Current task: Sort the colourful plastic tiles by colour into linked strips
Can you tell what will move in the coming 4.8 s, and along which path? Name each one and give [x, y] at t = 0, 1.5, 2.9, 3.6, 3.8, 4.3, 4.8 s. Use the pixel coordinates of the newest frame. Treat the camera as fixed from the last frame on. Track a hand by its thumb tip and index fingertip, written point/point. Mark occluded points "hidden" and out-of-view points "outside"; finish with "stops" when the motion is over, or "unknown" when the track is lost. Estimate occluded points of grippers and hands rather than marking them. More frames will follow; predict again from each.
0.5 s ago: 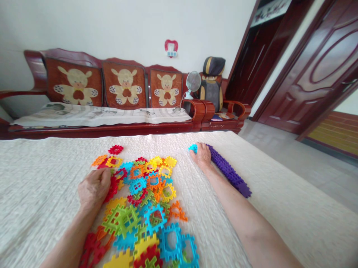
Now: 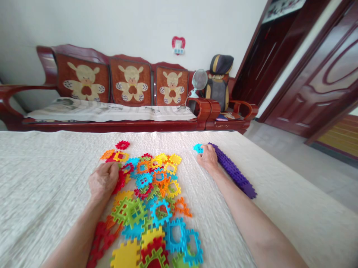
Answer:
light blue four-pane window tile: [144, 180] [150, 168] [199, 147] stops
right hand: [201, 155]/[201, 148] [159, 169]/[152, 165] [197, 150]/[202, 144] [198, 150]/[203, 145] [198, 150]/[202, 145] [150, 158]/[145, 153] [138, 162]/[134, 161]

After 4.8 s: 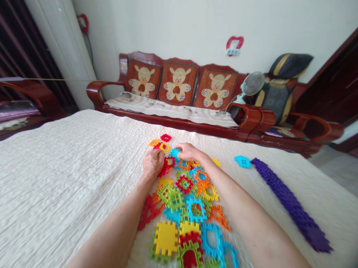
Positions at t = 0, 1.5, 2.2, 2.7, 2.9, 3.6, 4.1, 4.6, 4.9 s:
light blue cutout tile: [175, 153] [178, 157] [204, 151] [228, 174] [229, 174] [230, 171] [235, 165] [246, 179] [245, 177]
light blue frame tile: hidden [177, 160] [201, 154] [228, 178] stops
left hand: [161, 152]/[163, 154] [161, 152]/[164, 154] [161, 153]/[164, 155] [169, 151]/[169, 157] [164, 147]/[167, 149] [169, 154]/[169, 154] stops
right hand: [179, 156]/[175, 154] [181, 163]/[174, 153] [204, 151]/[201, 147] [229, 173]/[227, 160] [230, 184]/[226, 163] [229, 180]/[223, 165] [232, 170]/[228, 164] [245, 177]/[241, 172] [244, 184]/[240, 175]

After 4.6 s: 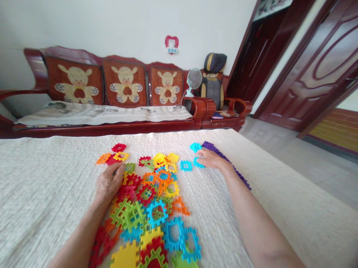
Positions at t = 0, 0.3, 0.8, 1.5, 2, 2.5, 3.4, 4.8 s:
light blue cutout tile: [199, 162] [198, 161] [197, 149] stops
light blue frame tile: [186, 165] [186, 165] [186, 165] [186, 165] [190, 162] [191, 164] [201, 150] [200, 151]
light blue solid tile: [163, 176] [163, 176] [163, 176] [163, 176] [163, 176] [163, 176] [163, 176] [172, 173]
right hand: [198, 161]/[195, 157] [199, 167]/[195, 160] [200, 154]/[196, 144] [190, 162]/[186, 155] [194, 169]/[187, 160] [195, 167]/[187, 156] [198, 153]/[203, 146] [173, 182]/[166, 172]

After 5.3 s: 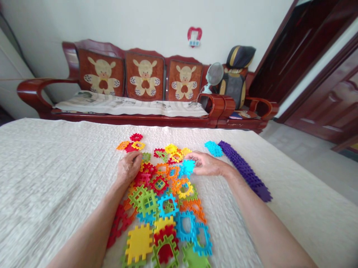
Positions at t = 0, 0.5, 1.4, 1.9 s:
light blue solid tile: [187, 168] [188, 167] [201, 168] [203, 161]
right hand: [194, 171]/[185, 161] [198, 161]/[198, 165] [200, 165]/[200, 166] [203, 168]/[202, 160]

